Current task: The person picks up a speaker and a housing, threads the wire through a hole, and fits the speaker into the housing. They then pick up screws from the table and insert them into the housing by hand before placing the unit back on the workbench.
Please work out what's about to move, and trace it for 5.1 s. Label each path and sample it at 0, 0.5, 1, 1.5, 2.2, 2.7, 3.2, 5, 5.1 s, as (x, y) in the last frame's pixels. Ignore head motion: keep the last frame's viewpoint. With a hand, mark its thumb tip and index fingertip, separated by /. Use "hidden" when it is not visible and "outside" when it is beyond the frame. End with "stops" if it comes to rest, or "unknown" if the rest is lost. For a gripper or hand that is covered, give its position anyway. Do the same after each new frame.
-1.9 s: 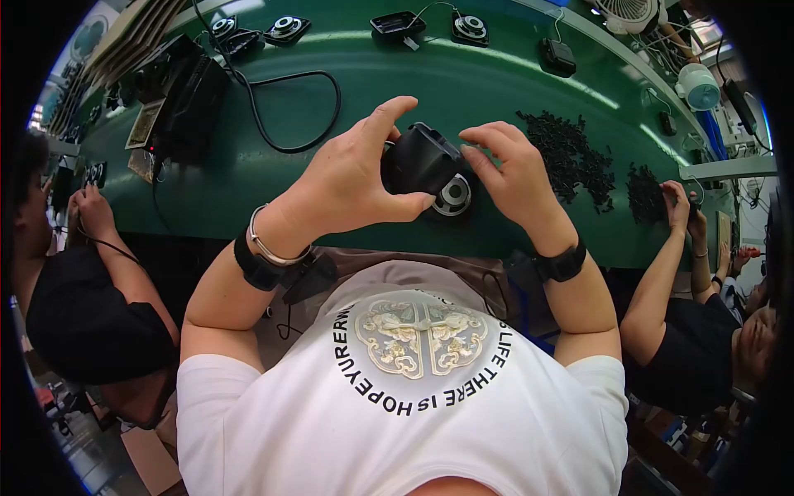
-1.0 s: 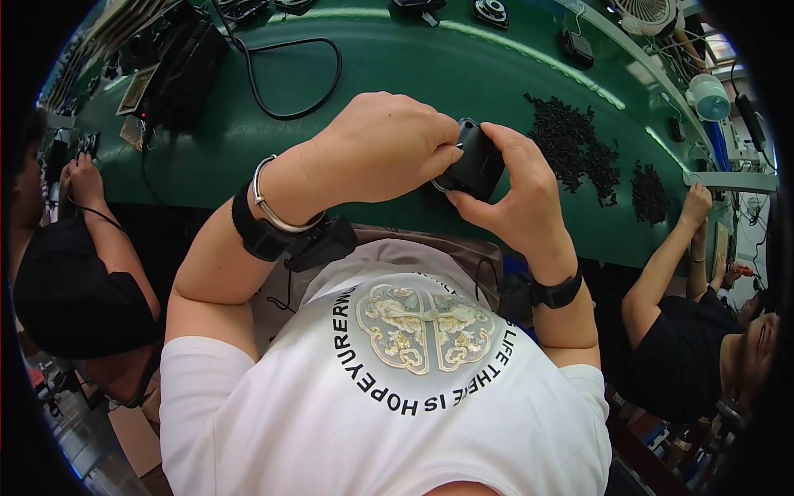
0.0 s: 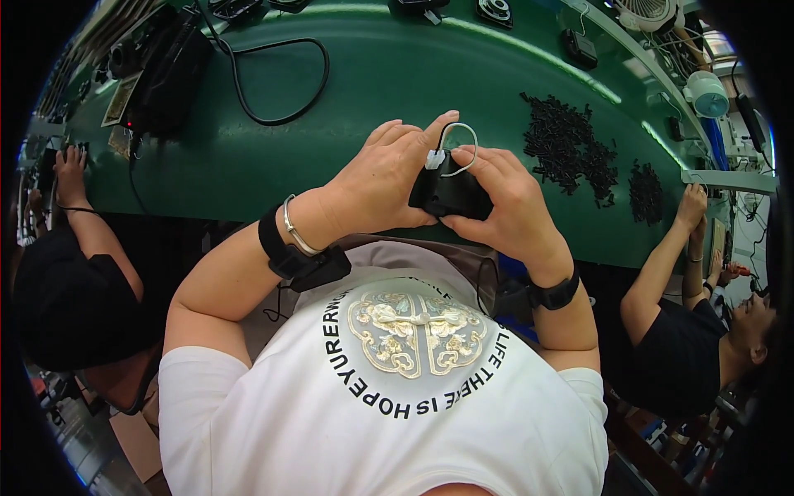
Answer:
black plastic speaker housing: (449, 188) (449, 189) (439, 187) (410, 194) (425, 185) (428, 185) stops
small black screw: hidden hidden hidden hidden (522, 162) (451, 150) hidden hidden hidden
left hand: (424, 215)/(452, 127) (424, 210)/(454, 125) (422, 214)/(444, 175) (408, 219)/(433, 181) (405, 216)/(436, 180) (413, 216)/(441, 183) stops
right hand: (457, 214)/(456, 152) (458, 218)/(456, 157) (438, 209)/(466, 153) (417, 165)/(429, 147) (531, 169)/(532, 164) (460, 155)/(458, 149) (539, 181)/(543, 170) (535, 170)/(540, 165) (532, 171)/(539, 167)

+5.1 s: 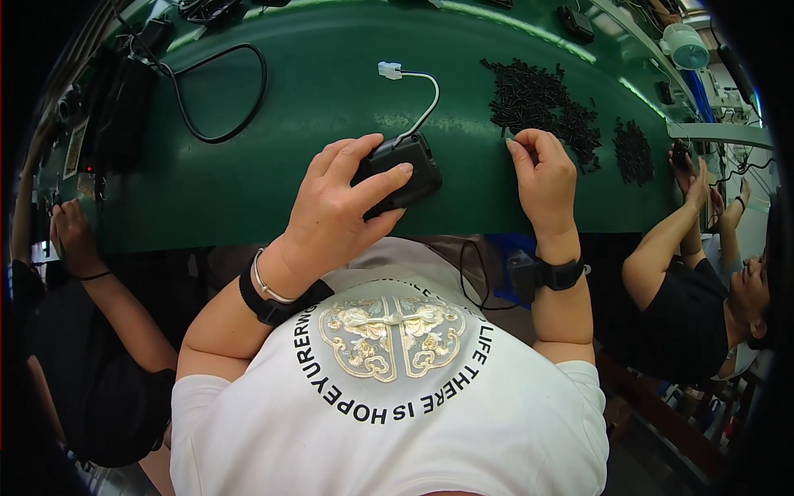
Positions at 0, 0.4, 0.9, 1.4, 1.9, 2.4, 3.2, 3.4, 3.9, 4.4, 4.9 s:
black plastic speaker housing: (399, 174) (394, 173) (400, 174) (399, 173) (388, 176) (385, 175) outside outside outside outside outside
black plastic speaker housing: (205, 6) (205, 6) (205, 6) (205, 6) (205, 6) (205, 6) (205, 6) (205, 6) (205, 6) outside outside
small black screw: (505, 135) (397, 211) hidden hidden hidden hidden hidden hidden hidden hidden hidden
small black screw: hidden hidden hidden (497, 128) (376, 149) hidden hidden hidden hidden hidden hidden
left hand: (386, 210)/(406, 171) (385, 205)/(408, 166) (389, 208)/(409, 170) (388, 207)/(406, 171) (395, 210)/(404, 180) (396, 212)/(406, 181) outside outside outside (262, 17)/outside (266, 10)/outside
right hand: (508, 143)/(515, 137) (406, 209)/(409, 201) (455, 174)/(457, 161) (496, 139)/(503, 134) (388, 148)/(386, 141) (392, 148)/(381, 144) (442, 173)/(444, 166) (446, 190)/(447, 182) (448, 191)/(449, 182) outside outside

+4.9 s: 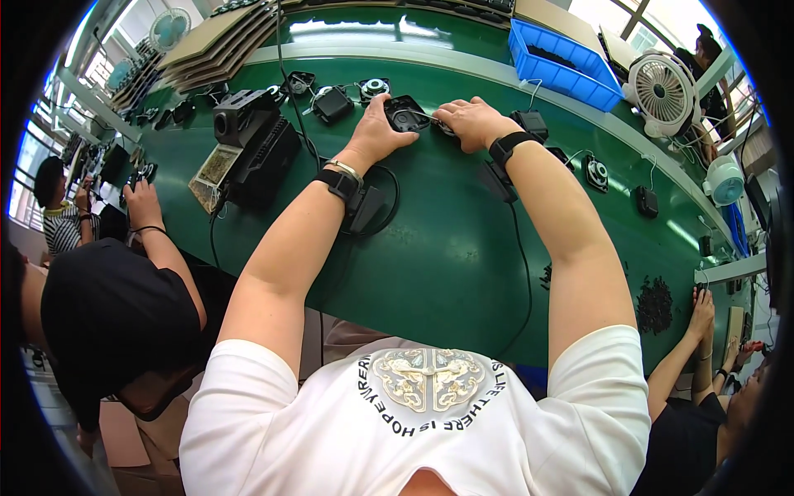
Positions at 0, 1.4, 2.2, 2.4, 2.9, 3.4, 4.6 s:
black plastic speaker housing: (404, 115) (471, 282) (489, 297) (484, 300) (476, 301) (472, 298) (478, 304)
small speaker with white wire: (448, 124) (460, 310) (460, 310) (460, 310) hidden hidden hidden
left hand: (417, 138)/(387, 96) (451, 250)/(486, 303) (494, 289)/(497, 258) (492, 278)/(489, 263) (484, 255)/(487, 245) (464, 301)/(480, 254) (457, 321)/(489, 248)
right hand: (469, 140)/(434, 114) (490, 296)/(469, 242) (470, 306)/(504, 248) (469, 308)/(499, 251) (460, 308)/(486, 260) (467, 314)/(491, 266) (485, 324)/(490, 273)

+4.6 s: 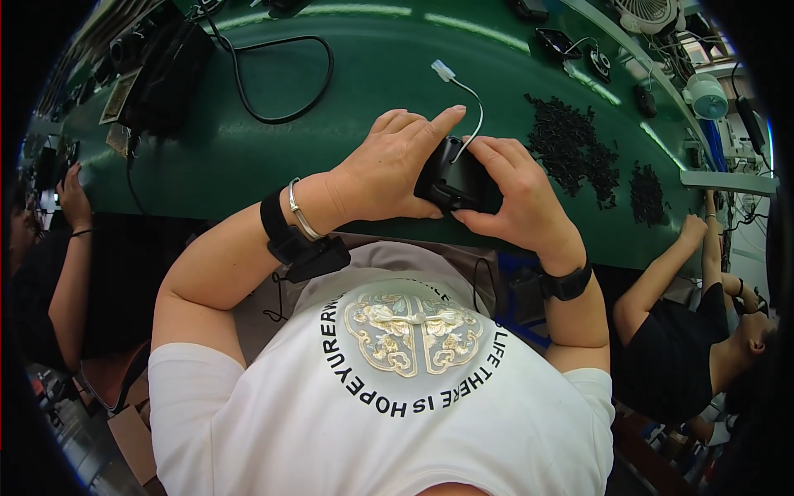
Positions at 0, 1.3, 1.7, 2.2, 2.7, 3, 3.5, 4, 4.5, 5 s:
black plastic speaker housing: (457, 179) (433, 191) (418, 199) (428, 189) stops
small black screw: hidden hidden hidden (525, 155) (465, 139) (444, 159) (448, 150) (445, 159) hidden hidden
left hand: (431, 209)/(461, 110) (421, 221)/(437, 182) (416, 224)/(432, 183) (415, 218)/(442, 183) stops
right hand: (466, 209)/(466, 142) (424, 218)/(454, 160) (409, 162)/(417, 142) (529, 158)/(534, 151) (475, 145)/(479, 142) (452, 157)/(463, 155) (454, 149)/(458, 147) (452, 159)/(448, 150) (521, 150)/(521, 140) (521, 170)/(520, 165)

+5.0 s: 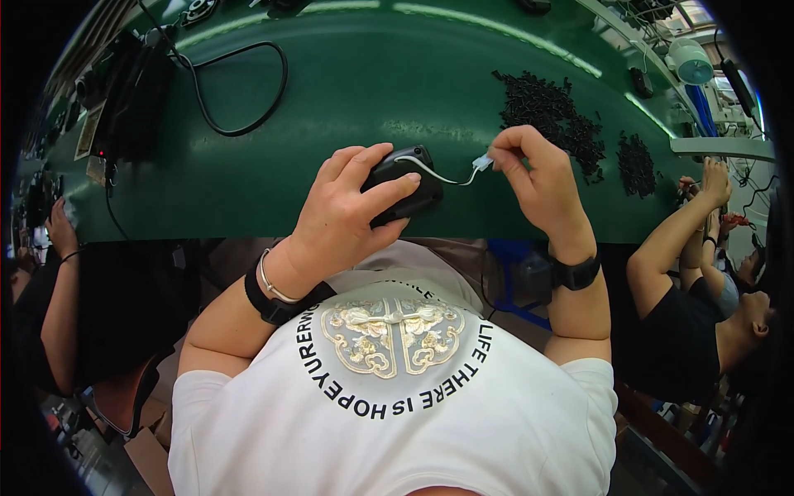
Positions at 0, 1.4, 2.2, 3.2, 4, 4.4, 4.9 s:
small black screw: hidden (496, 135) (392, 217) hidden hidden hidden hidden
small black screw: hidden hidden hidden (526, 142) (427, 147) (379, 162) hidden
right hand: (497, 152)/(495, 147) (502, 146)/(500, 139) (406, 212)/(407, 206) (522, 153)/(527, 144) (448, 138)/(440, 132) (392, 162)/(386, 154) (393, 162)/(388, 140)

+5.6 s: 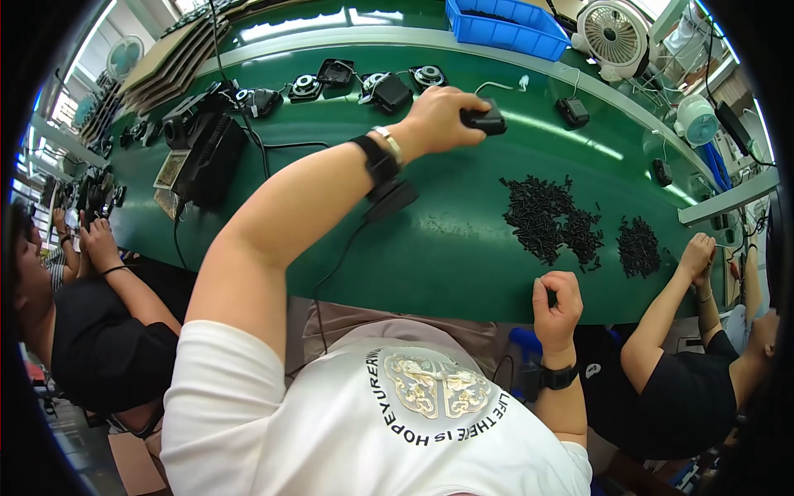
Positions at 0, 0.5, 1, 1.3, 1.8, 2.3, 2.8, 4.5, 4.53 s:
black plastic speaker housing: (483, 118) (515, 103) stops
black plastic speaker housing: (335, 72) (335, 72) (335, 72) (335, 72) (335, 72) (360, 111) (419, 161) (471, 214) (470, 214)
small speaker with white wire: (373, 86) (373, 86) (373, 86) (373, 86) (390, 86) (392, 178) (448, 252) stops
left hand: (478, 137)/(483, 108) (517, 120)/(517, 101) (431, 67)/(441, 46) (388, 99)/(395, 67) (389, 110)/(393, 74) (392, 208)/(414, 136) (446, 221)/(456, 175) (454, 187)/(474, 181) (452, 187)/(471, 182)
right hand: (538, 281)/(544, 284) (541, 287)/(546, 289) (540, 289)/(544, 291) (541, 286)/(544, 290) (542, 287)/(545, 292) (540, 286)/(544, 290) (466, 286)/(484, 241) (511, 215)/(444, 181) (502, 222)/(447, 178)

